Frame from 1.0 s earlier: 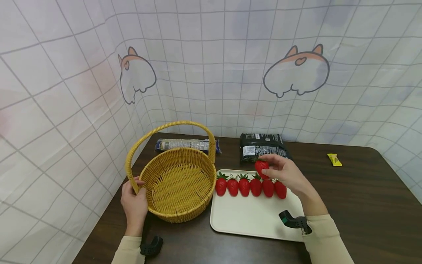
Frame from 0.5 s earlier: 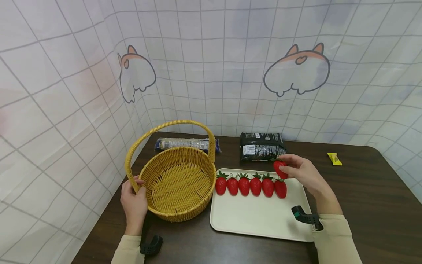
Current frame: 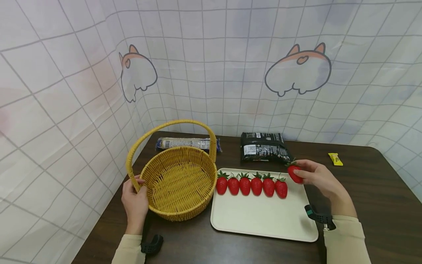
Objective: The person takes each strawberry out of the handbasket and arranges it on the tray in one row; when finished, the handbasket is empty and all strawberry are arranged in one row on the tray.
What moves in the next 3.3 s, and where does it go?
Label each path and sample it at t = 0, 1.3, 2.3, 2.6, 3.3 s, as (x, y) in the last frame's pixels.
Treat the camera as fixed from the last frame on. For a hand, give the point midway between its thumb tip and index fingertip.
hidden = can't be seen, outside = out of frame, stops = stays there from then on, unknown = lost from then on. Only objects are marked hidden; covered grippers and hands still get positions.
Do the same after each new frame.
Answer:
red strawberry: (295, 174) (297, 189) stops
right hand: (290, 166) (289, 181) (289, 183) (291, 181) (294, 171)

